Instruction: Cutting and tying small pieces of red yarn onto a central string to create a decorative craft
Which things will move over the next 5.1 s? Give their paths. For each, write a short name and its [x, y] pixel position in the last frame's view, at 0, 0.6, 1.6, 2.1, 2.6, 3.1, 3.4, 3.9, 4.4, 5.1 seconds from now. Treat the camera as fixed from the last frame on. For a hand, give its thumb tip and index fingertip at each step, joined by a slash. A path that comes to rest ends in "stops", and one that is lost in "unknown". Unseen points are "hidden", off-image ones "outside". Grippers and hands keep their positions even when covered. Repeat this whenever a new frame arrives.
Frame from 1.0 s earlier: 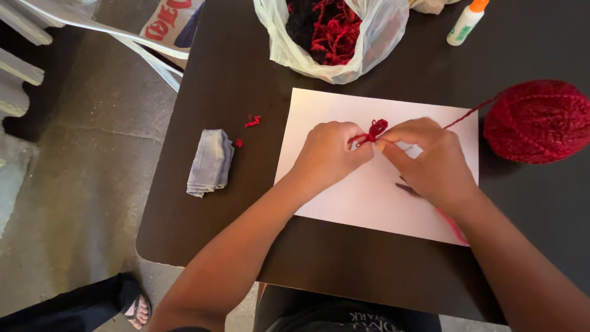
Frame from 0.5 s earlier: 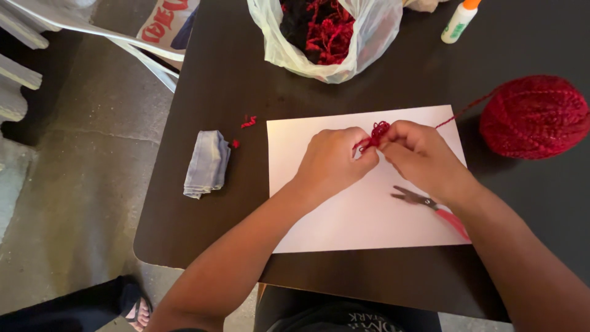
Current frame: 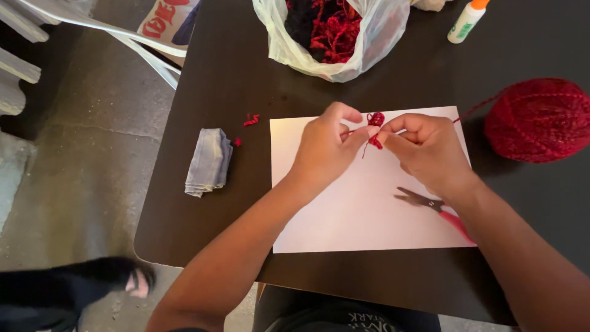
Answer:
small red yarn bundle: [375, 129] [379, 132] [380, 129] [376, 115] [393, 133] [395, 136] [402, 130] [392, 132] [397, 129] [387, 126]
left hand: [369, 132]/[359, 124] [366, 139]/[371, 141] [372, 137]/[371, 137] [368, 118]/[374, 123] [385, 140]/[386, 150] [385, 146]/[381, 159] [383, 149]/[387, 158] [392, 155]/[396, 141] [381, 138]/[380, 144] [362, 143]/[375, 125]
right hand: [387, 139]/[382, 138] [388, 140]/[381, 139] [387, 137]/[380, 142] [377, 154]/[371, 154] [390, 144]/[392, 149] [397, 141]/[394, 136] [404, 133]/[405, 130] [395, 135]/[396, 131] [403, 130]/[399, 134] [390, 137]/[389, 128]

